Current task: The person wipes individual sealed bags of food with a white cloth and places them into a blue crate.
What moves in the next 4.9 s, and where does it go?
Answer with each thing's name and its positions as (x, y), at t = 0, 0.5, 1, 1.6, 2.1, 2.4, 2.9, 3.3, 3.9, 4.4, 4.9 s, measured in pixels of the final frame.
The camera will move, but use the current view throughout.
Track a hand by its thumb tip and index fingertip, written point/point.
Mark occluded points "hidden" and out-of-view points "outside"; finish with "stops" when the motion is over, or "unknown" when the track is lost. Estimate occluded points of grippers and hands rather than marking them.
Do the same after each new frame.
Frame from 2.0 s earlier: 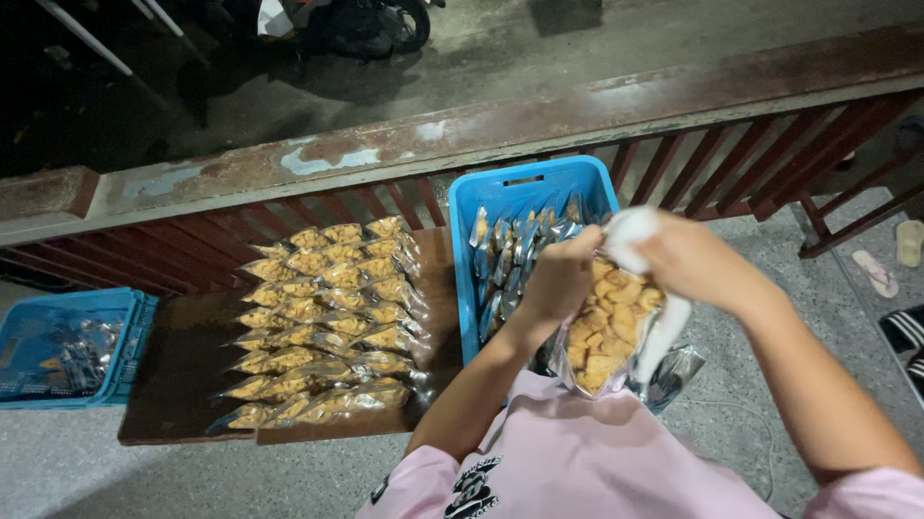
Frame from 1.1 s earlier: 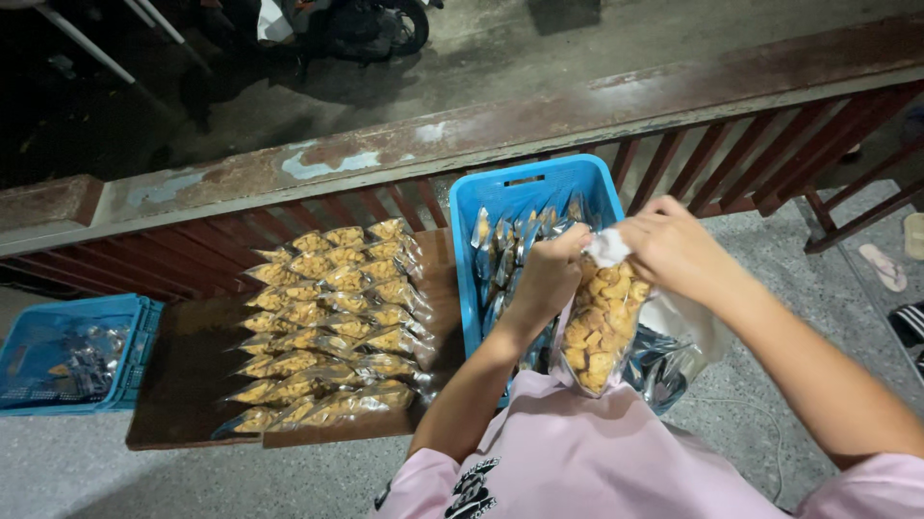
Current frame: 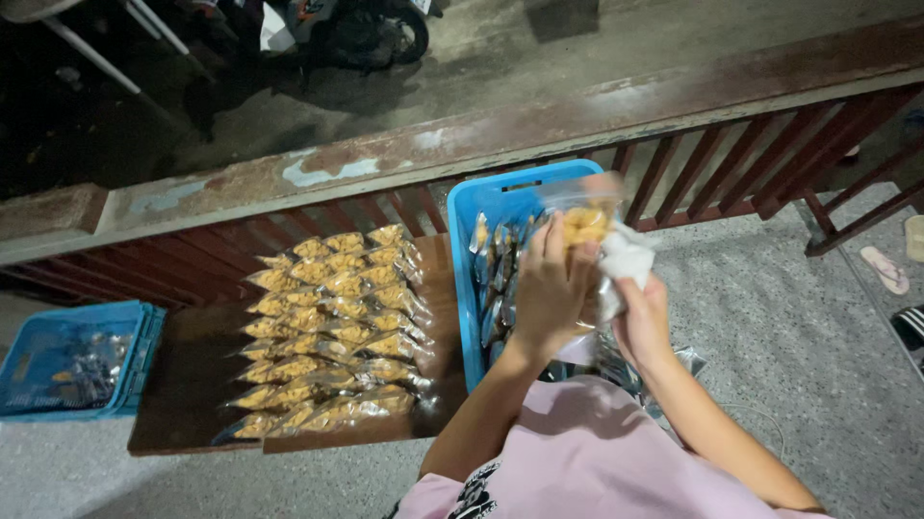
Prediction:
white cloth: (624, 262) (591, 218) (576, 235) (560, 247) (609, 217) (581, 290) (591, 288) (592, 247) (565, 288) (570, 303) (557, 343)
clear and silver snack bag: (580, 252) (547, 253) (528, 214) (514, 197) (555, 203) (522, 193) (538, 216) (554, 198) (524, 203) (541, 202) (540, 236)
left hand: (588, 247)/(552, 216) (518, 261)/(566, 232) (480, 229)/(540, 214) (492, 205)/(515, 198) (545, 233)/(573, 230) (509, 199)/(531, 205) (481, 217)/(492, 194) (496, 246)/(560, 212) (489, 213)/(527, 186) (486, 205)/(531, 170) (487, 211)/(524, 196)
right hand: (620, 276)/(609, 264) (555, 277)/(560, 196) (541, 279)/(547, 226) (549, 297)/(572, 218) (558, 245)/(605, 184) (553, 287)/(601, 236) (596, 300)/(617, 269) (555, 294)/(536, 230) (538, 290)/(590, 228) (544, 284)/(604, 220) (578, 319)/(578, 272)

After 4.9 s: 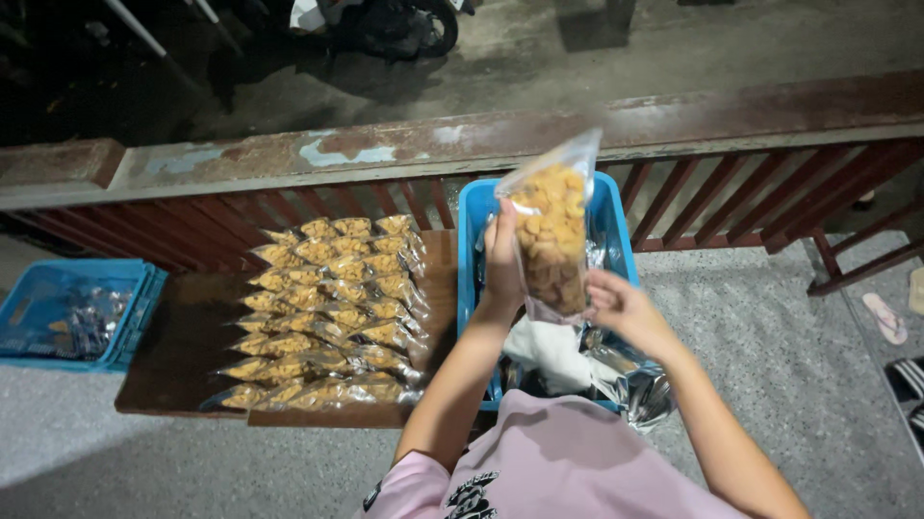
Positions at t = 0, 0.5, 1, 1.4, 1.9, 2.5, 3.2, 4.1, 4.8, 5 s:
white cloth: (552, 353) (552, 353) (552, 353) (552, 353) (552, 353) (563, 356) (651, 293) (654, 319) (589, 336) (604, 308)
clear and silver snack bag: (552, 231) (518, 258) (424, 233) (425, 230) (424, 225) (420, 233) stops
clear and silver snack bag: (642, 392) (642, 392) (642, 392) (642, 392) (642, 392) (642, 392) (639, 276) (698, 264) (584, 342) (593, 339)
left hand: (502, 198)/(542, 187) (481, 232)/(491, 227) (404, 224)/(399, 221) (415, 230)/(414, 232) (421, 226)/(411, 223) (440, 255)/(451, 269) (604, 382)/(609, 361) (603, 367)/(609, 344) (565, 311)/(573, 297) (558, 299)/(566, 285)
right hand: (579, 318)/(585, 271) (546, 250)/(544, 242) (443, 229)/(444, 232) (438, 224)/(440, 220) (431, 228)/(433, 219) (491, 292)/(499, 276) (683, 305)/(679, 272) (713, 302)/(688, 291) (607, 324)/(605, 307) (615, 281)/(604, 281)

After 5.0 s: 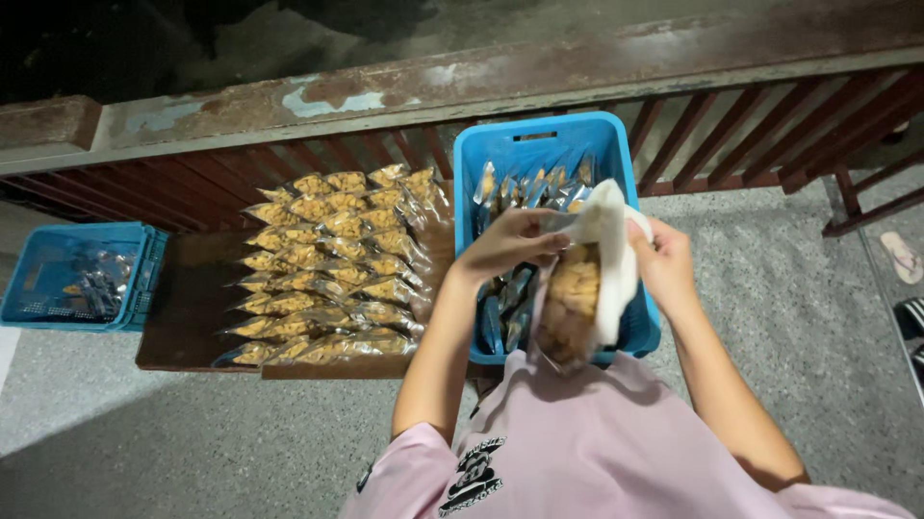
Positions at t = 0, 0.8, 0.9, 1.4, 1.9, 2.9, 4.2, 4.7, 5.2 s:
white cloth: (612, 257) (603, 267) (606, 270) (620, 214) (611, 263) (607, 250) (649, 217) (604, 238) (619, 235)
clear and silver snack bag: (569, 296) (548, 287) (548, 290) (553, 301) (556, 304) (560, 309) (558, 293) (553, 294) (564, 291)
left hand: (560, 248)/(569, 234) (575, 198)/(568, 211) (572, 199)/(570, 208) (567, 217)/(572, 204) (572, 222)/(586, 216) (573, 217)/(581, 208) (552, 206)/(565, 204) (550, 202)/(551, 211) (568, 185)/(578, 185)
right hand: (622, 229)/(610, 229) (620, 238)/(603, 234) (623, 237)/(605, 231) (595, 252)/(598, 231) (592, 233)/(612, 217) (587, 227)/(575, 212) (650, 205)/(645, 190) (576, 206)/(586, 192) (595, 212)/(598, 197)

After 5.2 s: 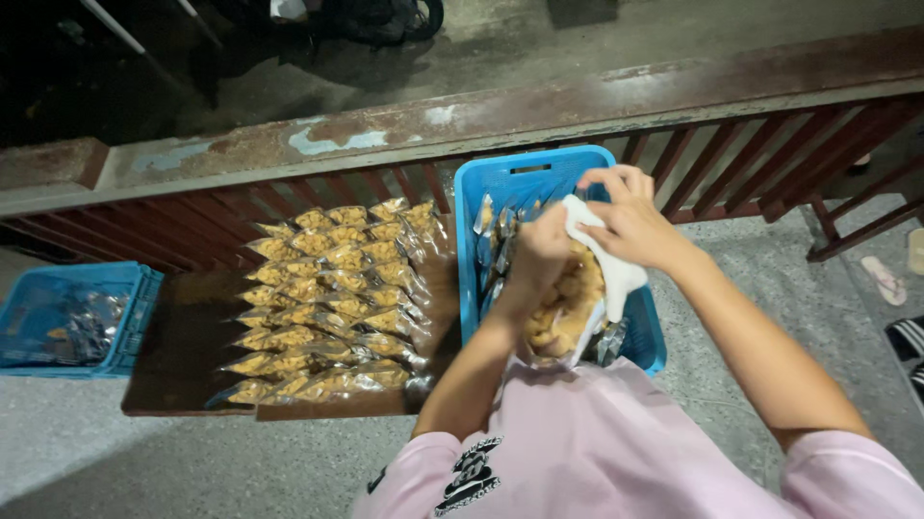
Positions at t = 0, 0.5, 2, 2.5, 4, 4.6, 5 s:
white cloth: (606, 259) (616, 258) (595, 205) (596, 193) (589, 244) (572, 307) (577, 321)
clear and silver snack bag: (563, 298) (558, 280) (550, 201) (550, 194) (563, 187) (543, 202) (526, 215)
left hand: (556, 211)/(565, 211) (543, 192)/(546, 200) (572, 203)/(583, 187) (548, 198)/(568, 182) (560, 202)/(559, 167) (502, 185)/(536, 161) (481, 198)/(504, 191)
right hand: (583, 235)/(585, 221) (618, 244)/(611, 229) (562, 227)/(571, 194) (572, 219)/(596, 168) (565, 184)/(602, 140) (597, 297)/(611, 270) (553, 208)/(547, 205)

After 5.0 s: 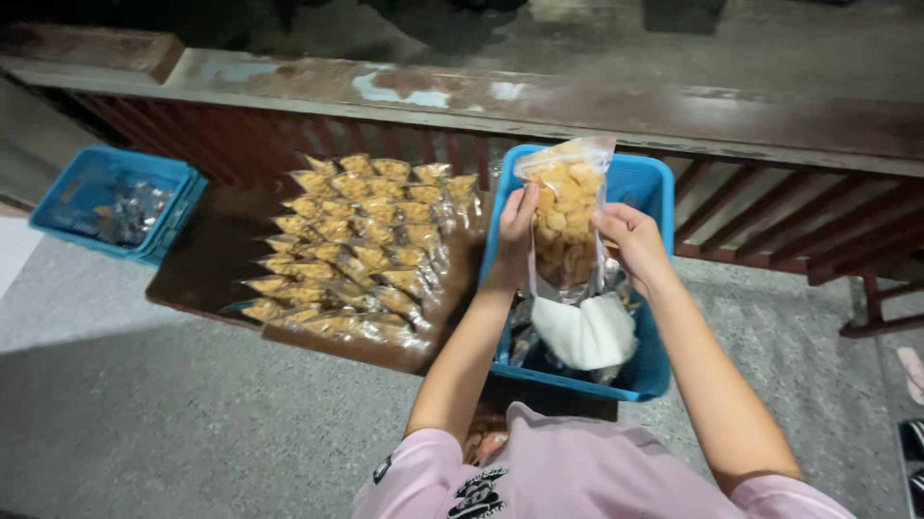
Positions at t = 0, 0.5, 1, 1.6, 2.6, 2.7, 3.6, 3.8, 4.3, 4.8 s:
white cloth: (583, 332) (583, 332) (583, 332) (583, 332) (604, 341) (615, 332) (648, 325) (637, 324) (629, 308) (642, 332)
clear and silver snack bag: (564, 219) (458, 217) (452, 205) (450, 214) (459, 221) stops
clear and silver snack bag: hidden hidden hidden hidden hidden hidden (570, 331) (580, 296) (558, 325) (589, 326)
left hand: (525, 191)/(549, 190) (436, 198)/(427, 186) (447, 201)/(435, 195) (453, 212)/(449, 211) (551, 342)/(551, 333) (562, 350)/(564, 346) (578, 335)/(570, 335) (571, 292)/(571, 289) (539, 249)/(534, 253) (579, 245)/(588, 256)
right hand: (593, 219)/(588, 215) (473, 212)/(476, 209) (461, 204)/(466, 195) (448, 211)/(463, 204) (575, 362)/(586, 342) (601, 346)/(609, 333) (660, 302)/(671, 296) (663, 297)/(658, 283) (667, 272)/(654, 252) (651, 286)/(640, 258)

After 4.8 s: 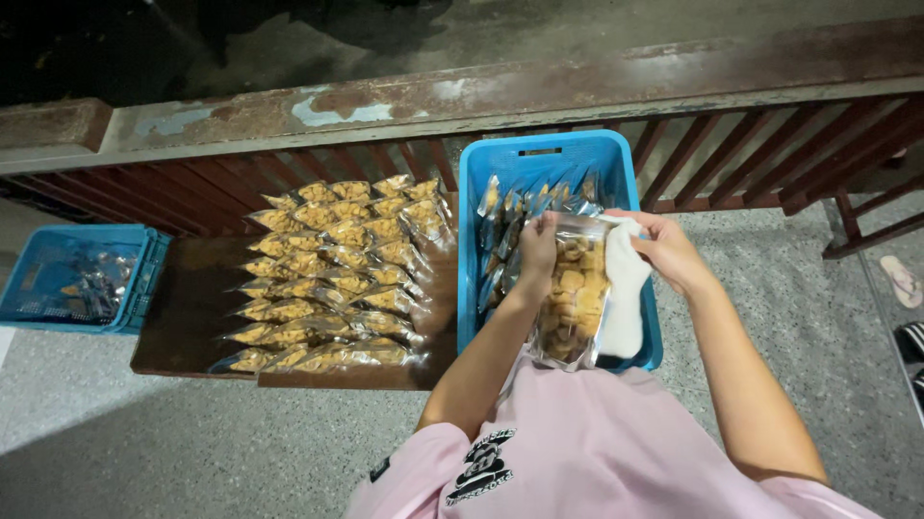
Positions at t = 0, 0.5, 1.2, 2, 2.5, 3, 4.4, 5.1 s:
white cloth: (624, 288) (639, 274) (613, 235) (617, 228) (601, 220) (617, 233) (656, 260) (615, 297)
clear and silver snack bag: (572, 293) (581, 293) (587, 290) (585, 280) (563, 272) (571, 284) (576, 298) (560, 293)
left hand: (546, 214)/(557, 223) (584, 214)/(570, 222) (591, 220)/(590, 211) (577, 196)/(590, 213) (562, 183)/(571, 192) (574, 201)/(580, 203) (569, 220)/(574, 218) (557, 210)/(564, 220)
right hand: (623, 242)/(608, 215) (646, 237)/(634, 232) (612, 261)/(618, 230) (620, 212)/(614, 199) (595, 217)/(595, 191) (573, 233)/(583, 200) (558, 218)/(571, 172) (571, 233)/(570, 216)

